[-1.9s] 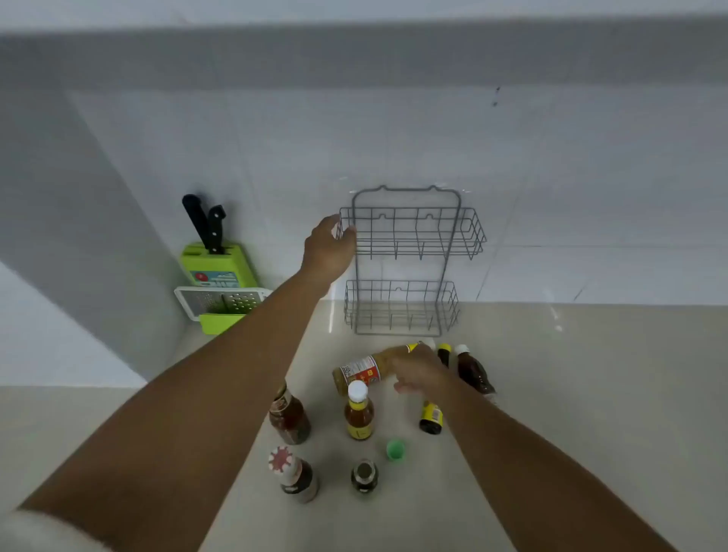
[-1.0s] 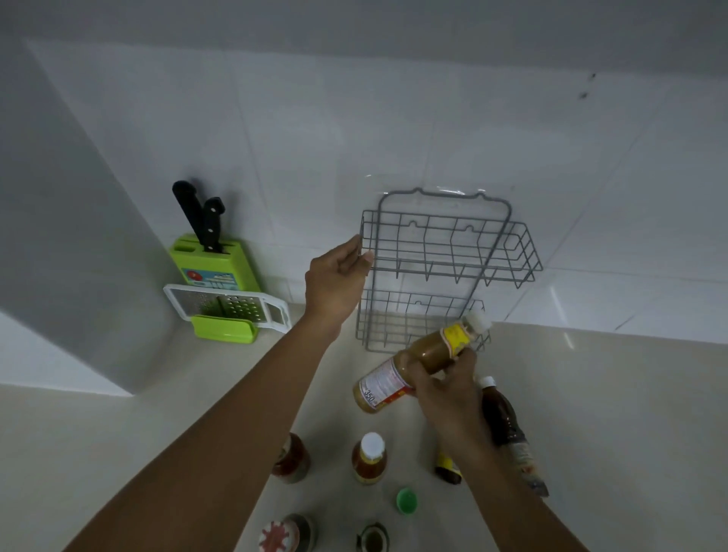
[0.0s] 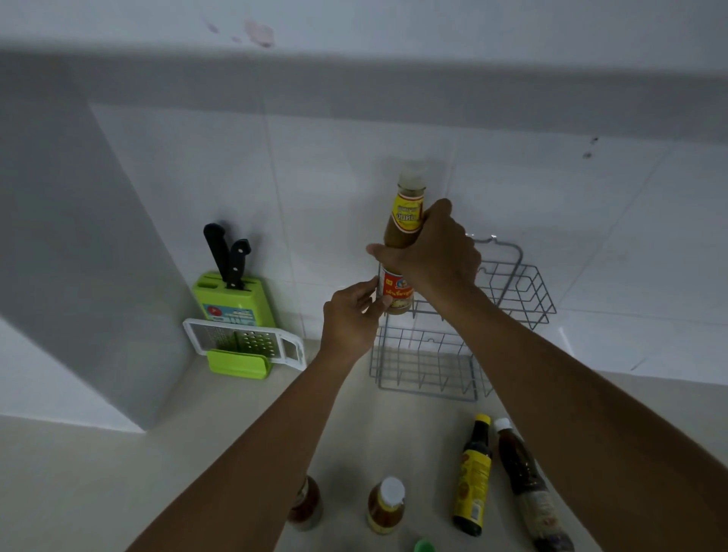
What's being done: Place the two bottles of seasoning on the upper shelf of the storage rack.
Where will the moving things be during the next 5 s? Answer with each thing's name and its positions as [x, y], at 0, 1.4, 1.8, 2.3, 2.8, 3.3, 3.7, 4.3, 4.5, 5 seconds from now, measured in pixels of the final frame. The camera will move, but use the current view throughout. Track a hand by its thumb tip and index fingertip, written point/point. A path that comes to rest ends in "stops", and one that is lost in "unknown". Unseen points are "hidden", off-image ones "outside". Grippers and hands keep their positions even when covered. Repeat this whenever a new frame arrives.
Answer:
dark Maggi bottle with yellow cap: [474, 478] [474, 478] [484, 476] [504, 452] [490, 262] [467, 252] [460, 266] [450, 269] [440, 267] [439, 269]
dark brown bottle with white cap: [529, 486] [529, 486] [540, 490] [548, 494] [608, 319] [526, 243] [496, 257] [488, 262] [478, 263] [472, 264]
left hand: [389, 298]/[378, 279] [486, 382]/[487, 356] [501, 486]/[459, 453] [512, 462]/[487, 433] [501, 255]/[471, 230] [485, 267]/[464, 223] [487, 238]/[459, 234] [461, 234]/[441, 244] [455, 232]/[432, 246] [461, 236]/[434, 248]
right hand: [369, 251]/[422, 221] [539, 374]/[530, 364] [537, 493]/[556, 487] [540, 514]/[546, 506] [566, 339]/[588, 311] [506, 269]/[520, 234] [490, 287]/[492, 248] [474, 274]/[487, 245] [471, 277]/[481, 244] [471, 294]/[481, 244]

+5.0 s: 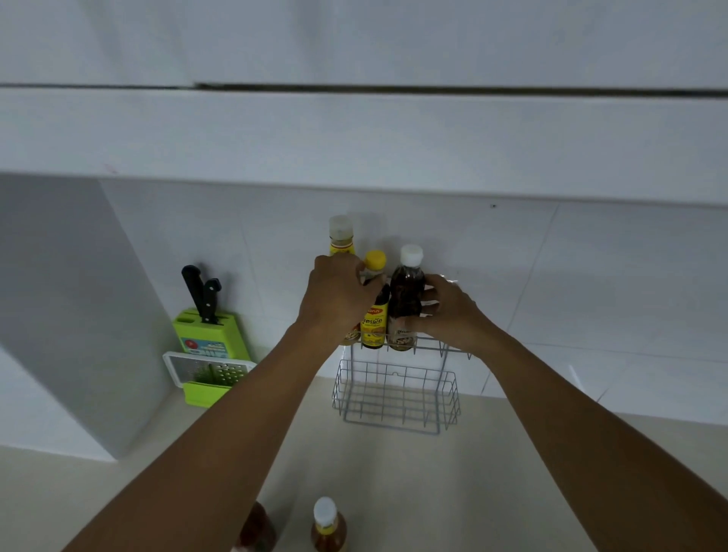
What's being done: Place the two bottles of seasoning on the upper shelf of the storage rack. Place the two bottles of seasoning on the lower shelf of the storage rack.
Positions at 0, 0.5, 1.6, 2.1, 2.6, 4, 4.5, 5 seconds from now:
red sauce bottle with gold cap: [257, 529] [257, 529] [206, 513] [231, 447] [218, 480] [335, 382] [334, 373] [330, 373]
left hand: [383, 274]/[365, 284] [274, 343]/[285, 336] [241, 542]/[247, 514] [284, 456]/[283, 444] [271, 490]/[278, 478] [314, 427]/[319, 397] [328, 425]/[334, 394] [327, 427]/[338, 392]
right hand: [400, 324]/[414, 281] [423, 354]/[416, 340] [220, 490]/[210, 449] [279, 356]/[305, 367] [267, 387]/[279, 389] [352, 400]/[351, 371] [347, 384]/[351, 363] [341, 383]/[352, 359]

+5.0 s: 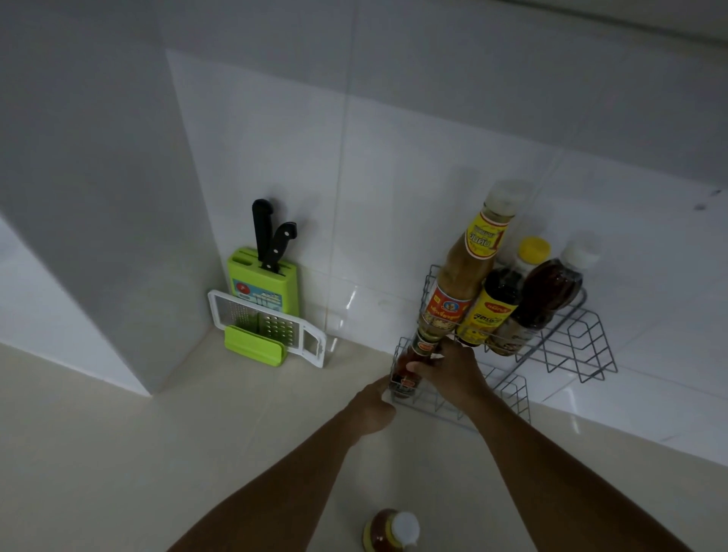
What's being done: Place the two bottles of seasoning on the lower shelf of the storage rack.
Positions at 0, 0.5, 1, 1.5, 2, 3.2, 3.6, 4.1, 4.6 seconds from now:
orange chili sauce bottle with white cap: [389, 533] [389, 533] [390, 535] [399, 490] [423, 429] [417, 479] [416, 536] [444, 481] [473, 388]
left hand: [387, 412]/[397, 374] [371, 421]/[380, 398] [349, 498]/[382, 473] outside/[408, 528] [410, 473]/[407, 425] [405, 519]/[423, 477] outside/[420, 502] [428, 507]/[458, 434] [389, 408]/[392, 373]
right hand: [410, 369]/[422, 342] [427, 379]/[441, 359] [390, 549]/[388, 516] [433, 503]/[454, 483] [498, 405]/[499, 430] [476, 444]/[486, 444] [490, 471]/[497, 508] [423, 489]/[435, 444] [458, 389]/[471, 370]

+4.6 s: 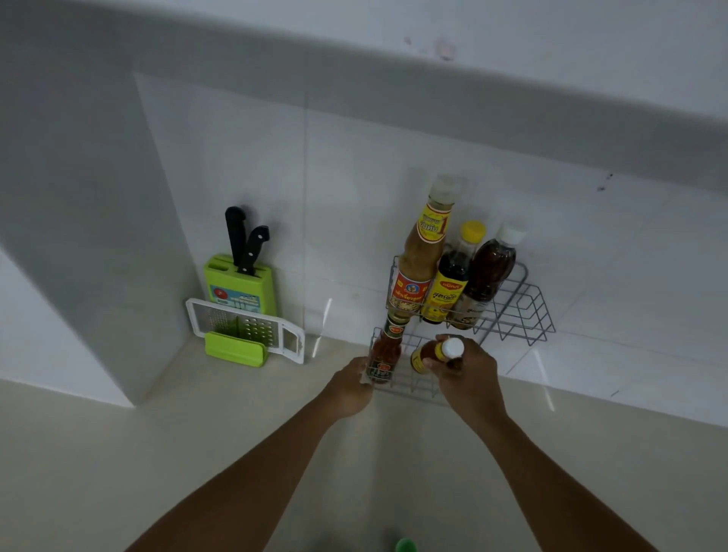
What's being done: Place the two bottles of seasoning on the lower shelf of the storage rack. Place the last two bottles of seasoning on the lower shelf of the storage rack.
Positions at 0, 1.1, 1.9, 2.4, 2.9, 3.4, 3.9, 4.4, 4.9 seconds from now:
orange chili sauce bottle with white cap: [435, 354] [412, 358] stops
small dark bottle with green label: outside outside outside outside [434, 541] [450, 509] [428, 526] outside outside
green bottle cap: [405, 546] hidden outside outside [476, 520] [504, 504] [484, 516] outside outside
left hand: [368, 388]/[368, 359] [367, 392]/[366, 359] [402, 525]/[437, 470] outside outside/[453, 546] [481, 551]/[479, 488] outside/[475, 510] outside outside
right hand: [426, 362]/[435, 343] [405, 363]/[414, 347] outside/[390, 541] outside outside/[473, 503] [497, 521]/[509, 521] [503, 542]/[471, 473] [504, 527]/[531, 544] [511, 516]/outside

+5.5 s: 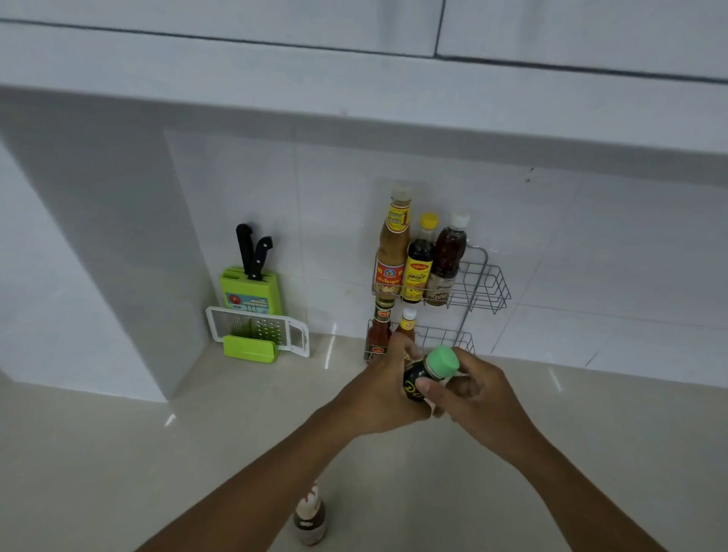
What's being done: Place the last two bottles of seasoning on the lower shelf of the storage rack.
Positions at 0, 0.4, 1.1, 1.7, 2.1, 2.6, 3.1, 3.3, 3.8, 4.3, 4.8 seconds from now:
small dark bottle with green label: [419, 379] [444, 336] [423, 348] stops
green bottle cap: [441, 362] [457, 328] [430, 335] stops
dark sauce bottle with red-and-white cap: [309, 517] hidden hidden hidden hidden [296, 520] [319, 499] [342, 474] [378, 434] [409, 404] [427, 411]
left hand: [430, 408]/[418, 359] [377, 361]/[371, 339] [378, 363]/[377, 338] [369, 372]/[364, 347] [311, 420]/[331, 398] outside/[319, 511] [335, 523]/[336, 511] [353, 493]/[348, 487] [387, 458]/[380, 443] [403, 420]/[391, 385] [428, 437]/[421, 395]
right hand: [419, 386]/[422, 360] [446, 338]/[450, 325] [422, 348]/[429, 340] [439, 367]/[447, 335] [436, 402]/[429, 386] [296, 521]/[288, 482] [350, 443]/[376, 436] [388, 390]/[410, 410] [419, 366]/[435, 392] [461, 354]/[461, 391] [469, 350]/[488, 381]

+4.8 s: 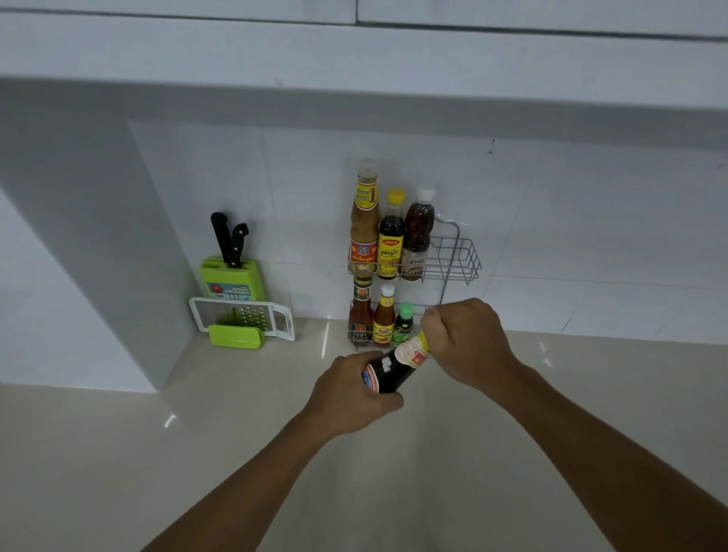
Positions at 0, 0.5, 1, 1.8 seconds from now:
dark sauce bottle with red-and-white cap: [391, 370] [406, 365] [448, 301] [423, 315]
left hand: [400, 398]/[395, 362] [407, 386]/[388, 362] [360, 342]/[342, 317] [362, 328]/[360, 316]
right hand: [431, 312]/[450, 340] [399, 354]/[405, 360] [444, 307]/[449, 297] [418, 314]/[426, 304]

